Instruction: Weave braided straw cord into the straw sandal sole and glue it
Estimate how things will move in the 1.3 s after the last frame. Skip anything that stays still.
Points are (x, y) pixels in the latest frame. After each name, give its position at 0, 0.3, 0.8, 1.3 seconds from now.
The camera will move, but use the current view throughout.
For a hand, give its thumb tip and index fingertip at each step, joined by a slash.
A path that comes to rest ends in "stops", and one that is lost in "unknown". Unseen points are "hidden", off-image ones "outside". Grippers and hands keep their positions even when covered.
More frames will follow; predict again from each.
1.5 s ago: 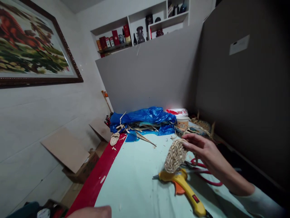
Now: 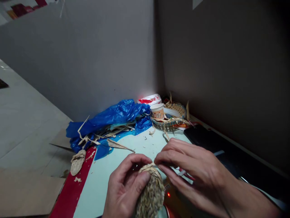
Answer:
woven straw sandal sole: (150, 195) (149, 192) (147, 189) (134, 187)
braided straw cord: (166, 138) (167, 137) (168, 140) (167, 152)
left hand: (152, 167)/(151, 163) (150, 166)/(150, 167) (148, 163)/(148, 164) (137, 154)/(134, 150)
right hand: (162, 163)/(160, 172) (156, 171)/(157, 171) (161, 170)/(158, 180) (163, 141)/(160, 129)

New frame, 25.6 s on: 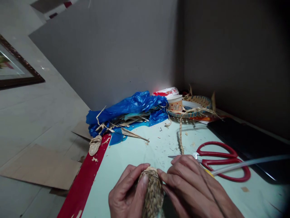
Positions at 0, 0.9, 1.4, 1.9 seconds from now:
woven straw sandal sole: (153, 195) (156, 206) (142, 178) (154, 197)
braided straw cord: (181, 144) (175, 143) (165, 151) (169, 148)
left hand: (150, 172)/(151, 166) (147, 173)/(150, 164) (128, 155)/(128, 146) (145, 172)/(144, 162)
right hand: (173, 178)/(163, 178) (171, 173)/(158, 165) (173, 167)/(161, 174) (160, 163)/(157, 163)

